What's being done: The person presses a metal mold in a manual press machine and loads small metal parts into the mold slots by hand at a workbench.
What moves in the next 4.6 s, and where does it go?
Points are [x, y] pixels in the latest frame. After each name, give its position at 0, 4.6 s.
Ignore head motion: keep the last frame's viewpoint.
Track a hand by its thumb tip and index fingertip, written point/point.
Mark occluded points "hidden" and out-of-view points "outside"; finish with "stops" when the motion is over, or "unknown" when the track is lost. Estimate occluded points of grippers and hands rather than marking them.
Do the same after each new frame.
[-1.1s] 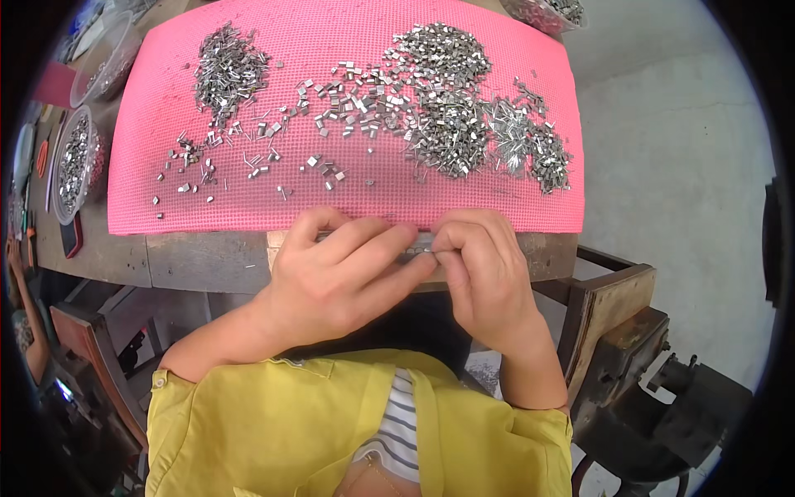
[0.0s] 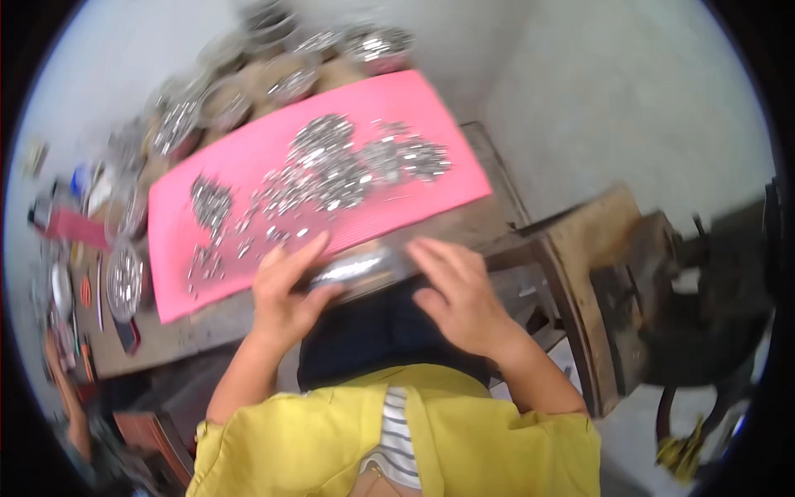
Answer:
long slotted metal mold: [355, 271] [606, 310]
flat metal mold cover plate: [353, 266] [616, 319]
left hand: [338, 290]/[322, 233] [579, 300]/[570, 240]

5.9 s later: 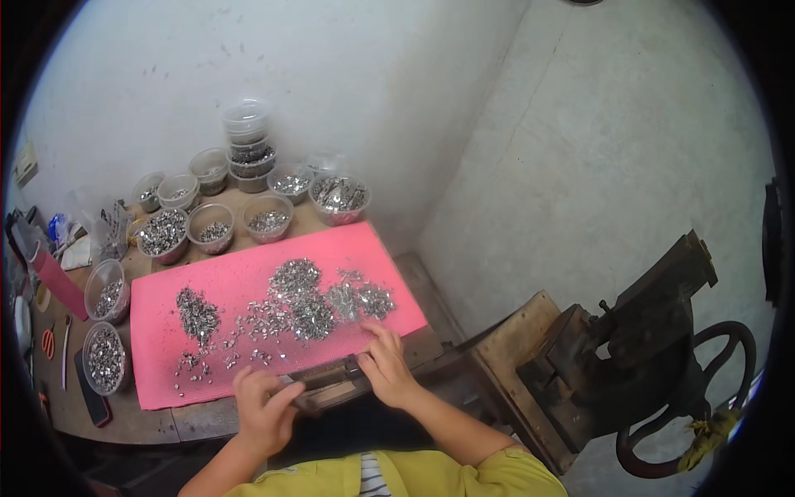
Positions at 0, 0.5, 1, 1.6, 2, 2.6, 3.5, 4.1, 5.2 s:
flat metal mold cover plate: [278, 384] [235, 406] [227, 400] stops
assembled metal link strip: hidden hidden hidden hidden hidden hidden hidden [362, 378] [326, 390]
left hand: [291, 408]/[294, 388] [220, 424]/[201, 418] [279, 397]/[276, 386] [317, 383]/[321, 369] [316, 382]/[321, 371] [316, 383]/[321, 372] [349, 388]/[352, 380] [348, 397]/[346, 382] [302, 400]/[301, 392]
right hand: [357, 358]/[359, 354] [353, 357]/[363, 353] [354, 356]/[364, 351] [355, 357]/[360, 335] [356, 356]/[358, 339] [465, 90]/[524, 53] [360, 391]/[346, 363] [371, 376]/[371, 367] [357, 388]/[348, 380]

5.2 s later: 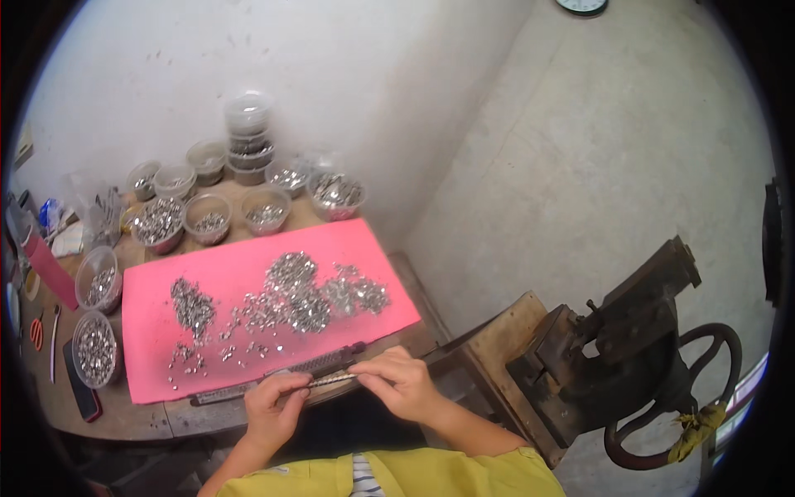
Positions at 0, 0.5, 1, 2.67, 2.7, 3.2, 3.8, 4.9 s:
assembled metal link strip: [330, 379] [387, 250] [358, 164] hidden hidden hidden hidden hidden
small metal link: hidden hidden hidden hidden hidden [398, 295] [396, 309] [389, 327]
left hand: [304, 389]/[304, 381] [255, 412]/[264, 402] [267, 420]/[273, 407] [250, 369]/[252, 357] [249, 367]/[250, 355] [252, 281]/[247, 280] [261, 283]/[250, 281] [267, 288]/[263, 286]
right hand: [362, 376]/[355, 368] [407, 241]/[402, 233] [361, 158]/[363, 154] [363, 244]/[363, 241] [366, 246]/[366, 243] [404, 297]/[405, 292] [402, 311]/[402, 305] [394, 329]/[394, 321]

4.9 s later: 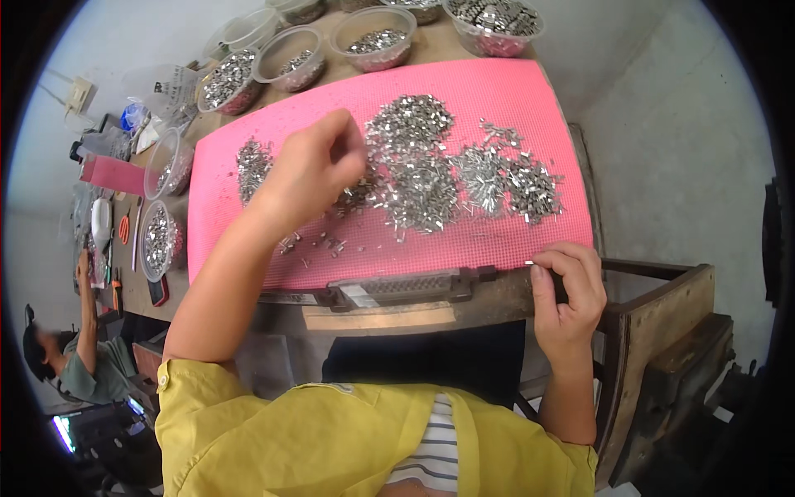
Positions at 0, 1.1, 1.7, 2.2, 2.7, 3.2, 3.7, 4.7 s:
small metal link: [529, 262] [473, 285] [450, 289] [447, 287] hidden hidden hidden hidden
left hand: [358, 161]/[352, 158] [383, 251]/[378, 244] [390, 264]/[393, 258] [418, 295]/[423, 285] [422, 288]/[430, 280] [420, 288]/[426, 279] [423, 285]/[430, 268] outside
right hand: [536, 266]/[540, 259] [482, 289]/[484, 283] [460, 290]/[460, 284] [458, 291]/[457, 282] [461, 293]/[454, 279] [466, 286]/[465, 279] [470, 289]/[468, 281] [475, 280]/[471, 275]

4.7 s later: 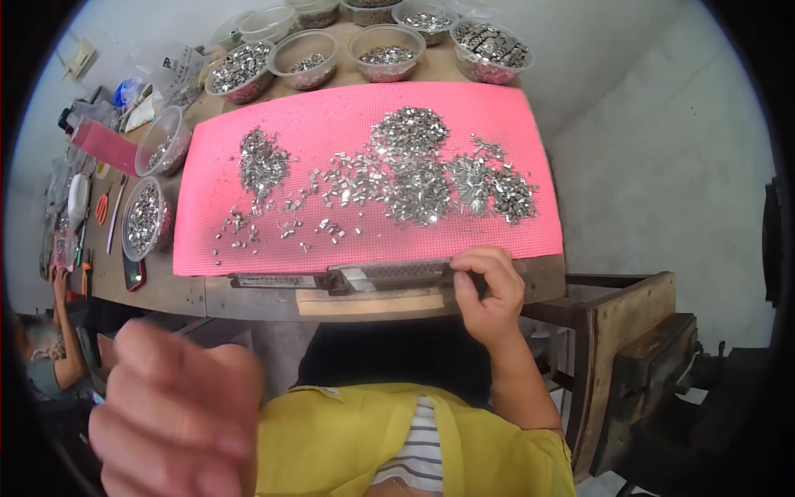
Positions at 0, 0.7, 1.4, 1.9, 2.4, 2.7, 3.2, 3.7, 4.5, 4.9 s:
small metal link: hidden hidden hidden hidden hidden hidden hidden [365, 140] [397, 274] [422, 276]
left hand: outside [358, 190]/[351, 179] [368, 136]/[362, 131] [365, 132]/[355, 126] [350, 135]/[348, 127] [354, 133]/[350, 129] [348, 137]/[345, 131] [353, 144]/[348, 139] [383, 279]/[383, 269] [406, 282]/[411, 270]
right hand: [461, 273]/[458, 266] [459, 275]/[457, 268] [457, 281]/[455, 271] [483, 192]/[479, 175] [451, 117]/[451, 113] [451, 116]/[452, 114] [467, 109]/[471, 110] [464, 122]/[468, 122] [446, 282]/[444, 272] [438, 279]/[437, 270]

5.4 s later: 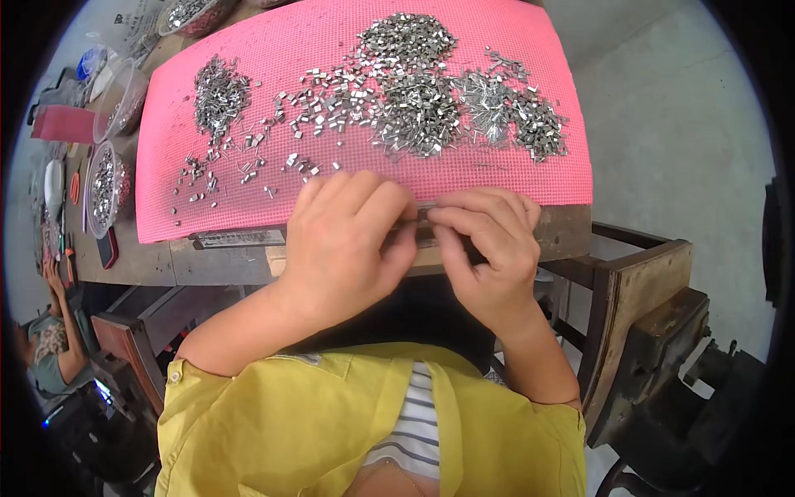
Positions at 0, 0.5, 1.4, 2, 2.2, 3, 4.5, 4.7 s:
left hand: [395, 226]/[399, 211] [314, 234]/[319, 219] [216, 205]/[205, 192] [217, 213]/[207, 203] [203, 220]/[192, 204] [187, 197]/[178, 183] [336, 241]/[334, 235] [345, 239]/[345, 227]
right hand: [441, 230]/[439, 219] [459, 223]/[458, 216] [254, 207]/[240, 201] [231, 192]/[229, 189] [231, 196]/[220, 195] [230, 201]/[218, 200] [395, 243]/[389, 228] [387, 242]/[380, 222]

